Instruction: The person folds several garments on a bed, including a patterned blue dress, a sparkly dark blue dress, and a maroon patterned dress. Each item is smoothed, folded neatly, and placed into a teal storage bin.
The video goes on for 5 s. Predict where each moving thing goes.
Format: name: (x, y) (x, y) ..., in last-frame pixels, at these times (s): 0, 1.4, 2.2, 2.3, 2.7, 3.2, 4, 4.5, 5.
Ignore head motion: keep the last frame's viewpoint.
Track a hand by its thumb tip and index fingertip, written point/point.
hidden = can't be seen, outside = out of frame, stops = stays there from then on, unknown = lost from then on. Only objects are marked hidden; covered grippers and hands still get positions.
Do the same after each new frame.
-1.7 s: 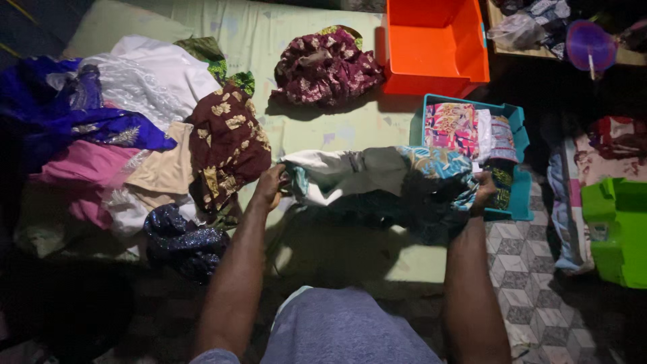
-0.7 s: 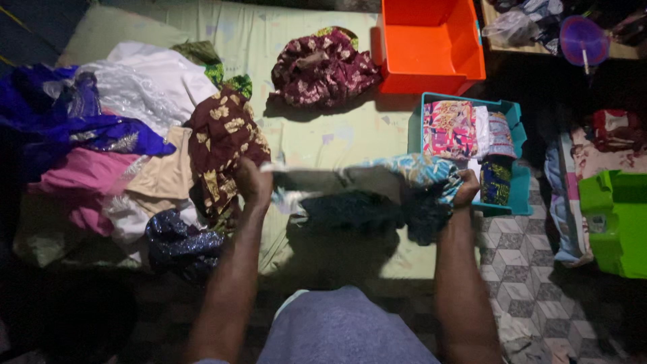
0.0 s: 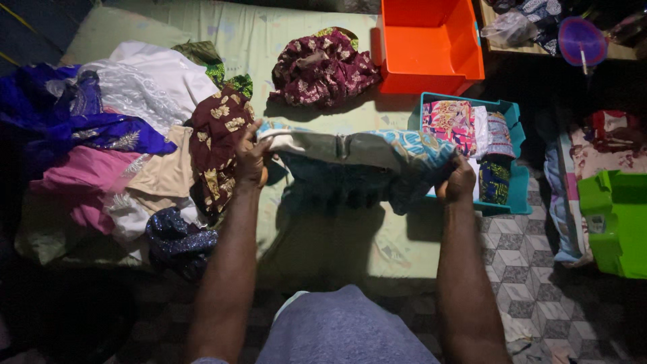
blue patterned peplum dress: (354, 167) (334, 203) (341, 190) (341, 183) (344, 184) (334, 209) (315, 198) (318, 193) (325, 166)
left hand: (271, 142)/(263, 122) (343, 141)/(346, 113) (292, 171)/(293, 160) (274, 159)/(278, 144) (250, 150)/(256, 130) (245, 167)/(261, 138) (288, 154)/(292, 149) (297, 145)/(297, 145) (314, 138)/(313, 131)
right hand: (455, 155)/(448, 151) (340, 160)/(336, 128) (409, 150)/(415, 129) (417, 154)/(419, 136) (421, 163)/(427, 152) (464, 172)/(458, 158) (363, 169)/(370, 170) (364, 151)/(366, 154) (362, 141)/(366, 133)

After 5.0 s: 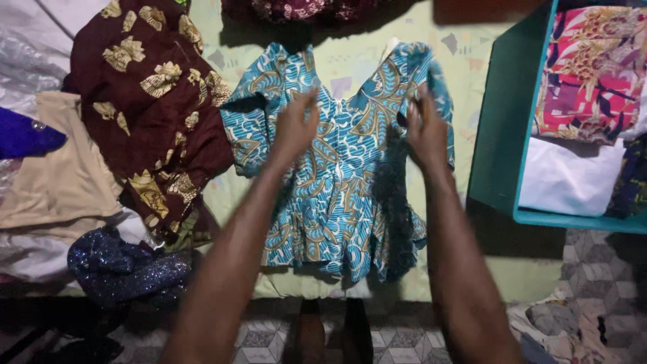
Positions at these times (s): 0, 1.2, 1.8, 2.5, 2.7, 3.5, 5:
blue patterned peplum dress: (341, 167) (338, 180) (334, 182) (374, 189) (384, 182) (369, 169) (341, 154)
left hand: (316, 107)/(313, 87) (265, 254)/(271, 248) (277, 246)/(265, 237) (378, 121)/(375, 106) (389, 77)/(394, 46) (386, 40)/(385, 47) (383, 152)/(372, 143)
right hand: (414, 110)/(423, 89) (422, 248)/(412, 247) (422, 214)/(424, 207) (454, 160)/(455, 157) (456, 159)/(457, 156) (477, 169)/(478, 166) (388, 180)/(392, 166)

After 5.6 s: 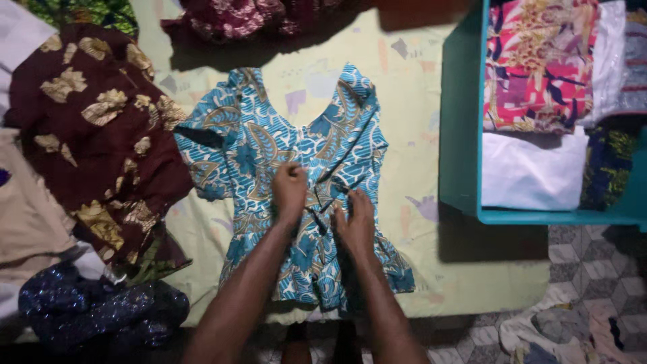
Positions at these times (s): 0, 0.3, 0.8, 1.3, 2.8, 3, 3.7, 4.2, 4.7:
blue patterned peplum dress: (311, 192) (296, 190) (293, 183) (289, 178) (306, 199) (309, 200) (307, 201) (335, 198) (319, 196)
left hand: (299, 172)/(296, 169) (209, 172)/(219, 179) (193, 94)/(200, 92) (152, 88)/(143, 77) (246, 238)/(229, 235) (248, 253)/(238, 252) (234, 255)/(233, 254) (248, 273)/(239, 265) (262, 281)/(248, 274)
right hand: (339, 207)/(353, 190) (341, 202)/(349, 191) (298, 200)/(302, 185) (301, 201)/(305, 184) (332, 221)/(340, 224) (359, 225)/(362, 219) (386, 252)/(396, 253) (285, 202)/(290, 200) (228, 175)/(248, 154)

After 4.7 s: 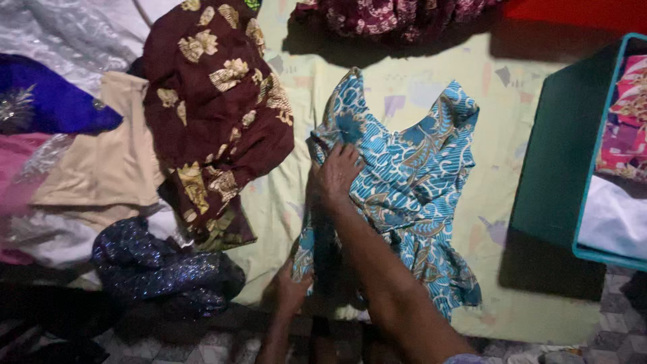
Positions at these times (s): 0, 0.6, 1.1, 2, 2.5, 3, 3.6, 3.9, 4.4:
blue patterned peplum dress: (389, 202) (404, 211) (427, 213) (419, 208) (422, 208) (424, 206) (428, 230) (423, 236) (412, 240)
left hand: (310, 272)/(296, 262) (386, 315)/(386, 297) (437, 326)/(441, 309) (436, 338)/(434, 323) (421, 304)/(421, 291) (407, 201)/(390, 180) (410, 197)/(422, 198) (374, 170)/(408, 186) (409, 187)/(389, 179)
right hand: (315, 164)/(339, 147) (417, 169)/(429, 162) (478, 159)/(477, 154) (469, 143)/(478, 128) (472, 164)/(490, 159) (461, 150)/(487, 140) (464, 148)/(461, 133) (444, 220)/(442, 207) (428, 250)/(426, 230)

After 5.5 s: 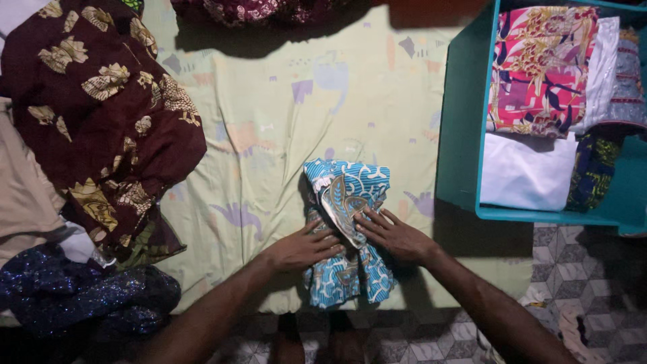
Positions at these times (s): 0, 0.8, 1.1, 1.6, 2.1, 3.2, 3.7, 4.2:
blue patterned peplum dress: (348, 227) (366, 199) (366, 199) (358, 190) (356, 191) (338, 168) (344, 173) (364, 276)
left hand: (317, 259)/(344, 246) (320, 175)/(317, 185) (320, 174)/(315, 186) (317, 174)/(313, 187) (316, 172)/(315, 179) (319, 175)/(279, 166) (331, 175)/(308, 167) (345, 267)/(355, 260)
right hand: (382, 243)/(356, 224) (413, 223)/(400, 215) (415, 263)/(412, 247) (387, 252)/(410, 228) (391, 253)/(398, 253) (355, 161)/(365, 160) (368, 170)/(382, 167) (395, 260)/(381, 255)

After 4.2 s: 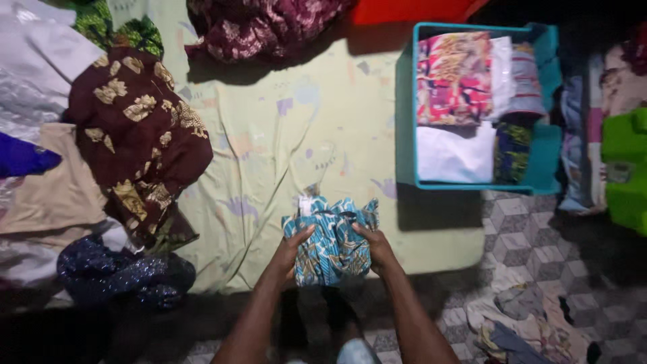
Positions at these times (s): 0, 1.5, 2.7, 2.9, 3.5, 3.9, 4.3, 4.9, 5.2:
blue patterned peplum dress: (331, 241) (429, 265) (586, 272) (606, 259) (563, 172) (496, 153) (518, 146) (526, 138) (541, 138)
left hand: (311, 229)/(321, 226) (405, 289)/(424, 274) (565, 293)/(560, 282) (592, 282)/(578, 270) (544, 197)/(532, 196) (498, 177)/(490, 179) (547, 169)/(527, 138) (525, 165)/(512, 137) (553, 180)/(524, 136)
right hand: (356, 228)/(347, 229) (443, 268)/(434, 256) (608, 280)/(572, 262) (610, 270)/(589, 249) (590, 170)/(570, 165) (527, 140)/(511, 128) (509, 139)/(505, 124) (518, 149)/(509, 129) (534, 141)/(563, 118)

